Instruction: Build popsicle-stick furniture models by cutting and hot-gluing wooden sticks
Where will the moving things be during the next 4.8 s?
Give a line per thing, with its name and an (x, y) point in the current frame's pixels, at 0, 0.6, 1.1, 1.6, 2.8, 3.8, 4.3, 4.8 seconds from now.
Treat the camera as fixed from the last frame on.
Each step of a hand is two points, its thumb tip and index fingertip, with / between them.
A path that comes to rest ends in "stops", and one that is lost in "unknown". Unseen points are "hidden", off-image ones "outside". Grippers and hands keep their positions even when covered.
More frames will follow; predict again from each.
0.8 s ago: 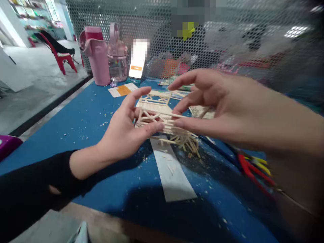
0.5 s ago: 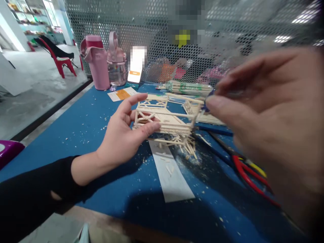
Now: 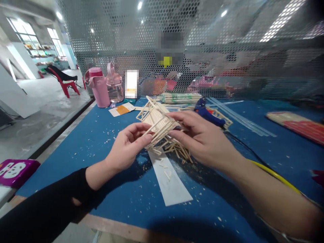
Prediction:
wooden stick bench model with lattice sides: (158, 124) (156, 128) (157, 128) (158, 127) (157, 127) (152, 126) (148, 130) (146, 129)
left hand: (155, 136)/(151, 128) (155, 148)/(161, 141) (158, 141)/(159, 141) (161, 148)/(159, 135) (155, 143)/(155, 144) (149, 140)/(146, 143) (153, 143)/(149, 144) (152, 143)/(149, 145)
right hand: (169, 131)/(162, 117) (166, 142)/(162, 130) (165, 142)/(161, 130) (167, 140)/(164, 129) (166, 141)/(163, 131) (158, 146)/(160, 129) (157, 139)/(148, 124) (155, 137)/(150, 126)

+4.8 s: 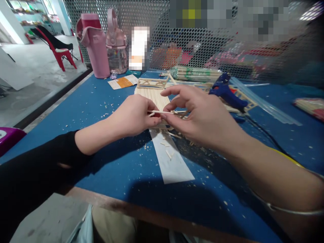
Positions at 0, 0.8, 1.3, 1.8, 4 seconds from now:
left hand: (159, 120)/(154, 123) (160, 119)/(166, 86) (159, 119)/(166, 88) (142, 80)/(149, 68) (146, 97)/(158, 85)
right hand: (165, 112)/(160, 98) (165, 113)/(162, 99) (169, 119)/(160, 95) (223, 78)/(237, 59) (214, 100)/(221, 93)

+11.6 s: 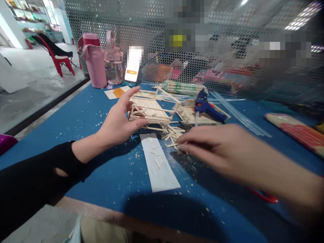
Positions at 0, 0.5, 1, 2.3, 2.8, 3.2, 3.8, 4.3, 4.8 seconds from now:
wooden stick bench model with lattice sides: (151, 112) (151, 112) (152, 112) (152, 116) (152, 116) (152, 117) (156, 113) (160, 118) (159, 119)
short cut wooden stick: (154, 153) (154, 153) (155, 153) (160, 126) (160, 126) hidden hidden hidden hidden
left hand: (146, 122)/(142, 88) (147, 124)/(144, 90) (146, 124)/(144, 91) (147, 128)/(152, 102) (147, 128)/(152, 103) (149, 130)/(152, 101) (151, 120)/(153, 93) (158, 117)/(145, 86) (160, 135)/(160, 118)
right hand: (184, 138)/(179, 141) (160, 151)/(156, 155) (157, 152)/(154, 155) (165, 127)/(159, 127) (165, 127)/(160, 127) (175, 129)/(170, 126) (181, 123)/(181, 107) (169, 145)/(186, 115) (166, 138)/(177, 112)

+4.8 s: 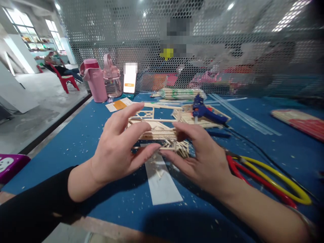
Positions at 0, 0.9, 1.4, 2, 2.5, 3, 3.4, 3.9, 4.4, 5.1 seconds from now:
wooden stick bench model with lattice sides: (153, 130) (153, 131) (153, 126) (156, 114) (158, 115) stops
left hand: (156, 145)/(153, 130) (158, 144)/(138, 99) (155, 142)/(136, 102) (157, 124)/(138, 95) (155, 110)/(152, 90) (159, 107)/(155, 92) (160, 109)/(154, 91) (165, 108)/(155, 94) (166, 107)/(155, 92) (167, 107)/(155, 92)
right hand: (163, 148)/(168, 123) (188, 102)/(175, 82) (203, 107)/(205, 97) (171, 103)/(162, 90) (168, 97)/(160, 99) (177, 101)/(174, 99) (173, 109)/(171, 112) (172, 108)/(169, 111) (171, 108)/(167, 112) (172, 109)/(167, 113)

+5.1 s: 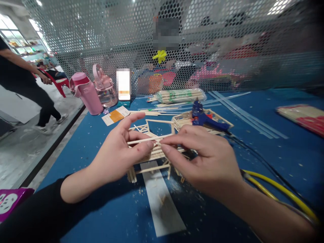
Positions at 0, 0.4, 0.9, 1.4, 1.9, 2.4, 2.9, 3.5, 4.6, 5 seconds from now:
left hand: (159, 144)/(147, 117) (158, 141)/(146, 117) (156, 142)/(147, 116) (157, 143)/(147, 115) (158, 143)/(150, 117) (157, 144)/(149, 116) (162, 140)/(147, 115) (165, 142)/(147, 115) (157, 156)/(146, 126) (156, 149)/(148, 135)
right hand: (165, 142)/(160, 146) (164, 142)/(160, 146) (166, 142)/(161, 146) (167, 143)/(161, 146) (165, 143)/(162, 148) (167, 141)/(164, 147) (165, 142)/(164, 148) (166, 142)/(166, 148) (183, 135)/(176, 132) (183, 127)/(177, 123)

